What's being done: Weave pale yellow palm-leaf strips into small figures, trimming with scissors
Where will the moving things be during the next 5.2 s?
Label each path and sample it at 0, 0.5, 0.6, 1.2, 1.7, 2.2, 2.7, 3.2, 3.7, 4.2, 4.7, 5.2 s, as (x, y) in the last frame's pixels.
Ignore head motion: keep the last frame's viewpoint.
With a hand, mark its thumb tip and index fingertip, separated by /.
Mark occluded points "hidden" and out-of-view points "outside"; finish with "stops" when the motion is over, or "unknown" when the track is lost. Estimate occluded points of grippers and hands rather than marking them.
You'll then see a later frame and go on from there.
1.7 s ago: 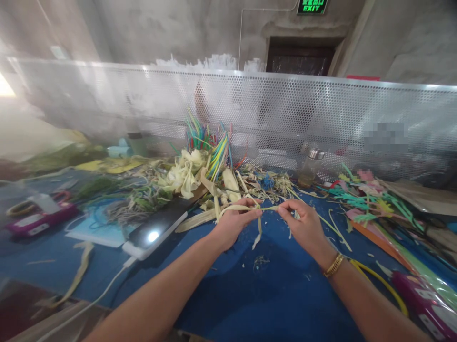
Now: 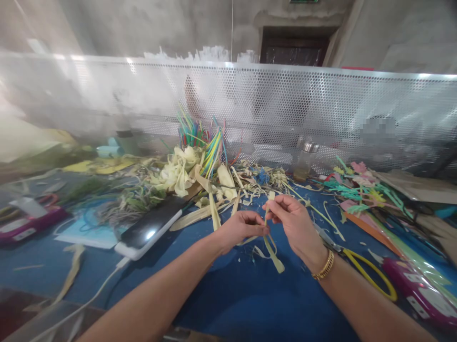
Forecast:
pale yellow palm-leaf strip weaving: (266, 229) (260, 213) (259, 214) (261, 223) (261, 210) (257, 208) (256, 212) (259, 211) (266, 228) (263, 225) (266, 228) (261, 210)
left hand: (273, 233)/(266, 233) (260, 212)/(260, 215) (258, 209)/(259, 212) (264, 221)/(256, 224) (260, 213)/(260, 214) (257, 207)/(255, 214) (262, 214)/(253, 213) (259, 208)/(255, 214) (268, 225)/(264, 231) (268, 226)/(261, 229) (271, 230)/(264, 235) (262, 213)/(262, 210)
right hand: (269, 202)/(269, 209) (265, 207)/(267, 218) (264, 212)/(267, 221) (268, 209)/(268, 215) (273, 201)/(273, 207) (270, 205)/(271, 203) (264, 212)/(268, 217) (266, 211)/(269, 220) (262, 211)/(264, 215) (267, 204)/(269, 211) (269, 203)/(270, 208) (268, 210)/(263, 209)

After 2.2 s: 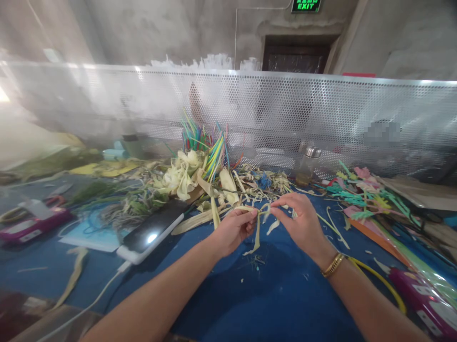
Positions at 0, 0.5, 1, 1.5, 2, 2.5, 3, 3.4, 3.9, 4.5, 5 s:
pale yellow palm-leaf strip weaving: (259, 213) (258, 217) (261, 216) (268, 233) (265, 231) (268, 234) (263, 215) (264, 219) (260, 212) stops
left hand: (259, 212)/(257, 219) (264, 219)/(255, 218) (261, 213)/(257, 219) (270, 231)/(266, 237) (270, 232)/(263, 234) (273, 236)/(266, 241) (264, 218)/(264, 216) (268, 224)/(267, 226) (264, 216)/(258, 217) (263, 215)/(259, 219) (265, 217)/(261, 219)
right hand: (272, 210)/(273, 208) (266, 218)/(270, 223) (268, 217)/(271, 225) (264, 217)/(265, 221) (269, 209)/(271, 216) (271, 208)/(272, 213) (270, 216)/(265, 214) (270, 214)/(267, 214) (267, 216)/(265, 215) (272, 212)/(272, 216) (273, 212)/(273, 216)

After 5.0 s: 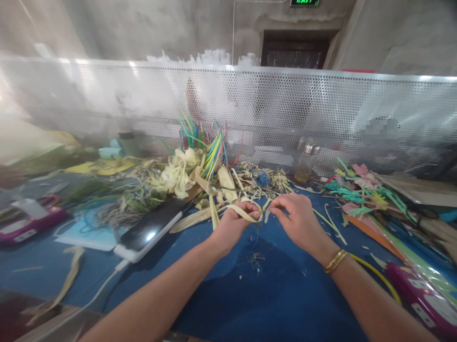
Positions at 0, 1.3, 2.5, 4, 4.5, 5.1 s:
right hand: (272, 209)/(272, 213) (270, 210)/(267, 213) (266, 207)/(268, 214) (268, 207)/(271, 216) (268, 205)/(271, 215) (274, 200)/(277, 196)

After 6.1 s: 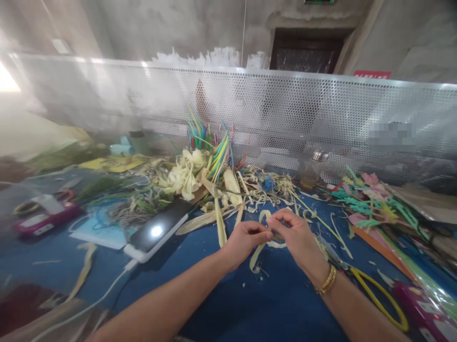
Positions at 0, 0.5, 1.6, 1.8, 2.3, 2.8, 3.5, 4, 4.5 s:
pale yellow palm-leaf strip weaving: (270, 235) (261, 219) (258, 220) (259, 219) (264, 217) (268, 224) stops
left hand: (275, 234)/(272, 239) (265, 222)/(259, 216) (266, 225)/(259, 222) (266, 225)/(260, 221) (265, 223)/(261, 216) (268, 226)/(265, 226) (267, 223)/(265, 226) (270, 227)/(268, 225) (269, 226)/(266, 227)
right hand: (272, 219)/(272, 224) (264, 227)/(268, 227) (274, 227)/(272, 233) (274, 228)/(271, 234) (275, 225)/(271, 225) (274, 227)/(272, 229) stops

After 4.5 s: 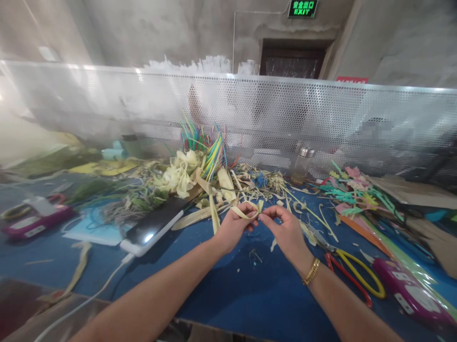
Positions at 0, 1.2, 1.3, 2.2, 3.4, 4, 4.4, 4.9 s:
right hand: (262, 216)/(264, 220) (264, 215)/(267, 219) (266, 213)/(268, 218) (263, 221)/(263, 219) (271, 212)/(270, 211) (266, 216)/(267, 218) (277, 211)/(271, 207) (265, 215)/(265, 212)

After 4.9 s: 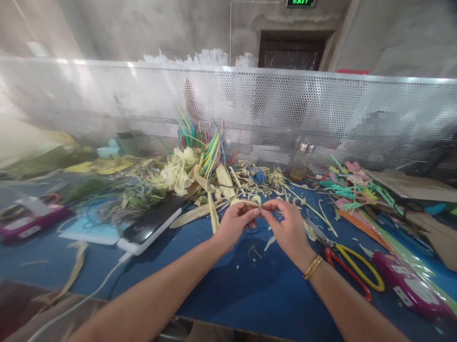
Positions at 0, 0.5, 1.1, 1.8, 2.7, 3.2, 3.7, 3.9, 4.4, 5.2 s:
right hand: (263, 211)/(264, 208) (263, 213)/(257, 211) (264, 214)/(255, 202) (273, 208)/(267, 200) (262, 212)/(259, 219) (261, 215)/(263, 219) (264, 215)/(261, 211) (262, 213)/(266, 222) (264, 211)/(262, 221) (262, 213)/(263, 218)

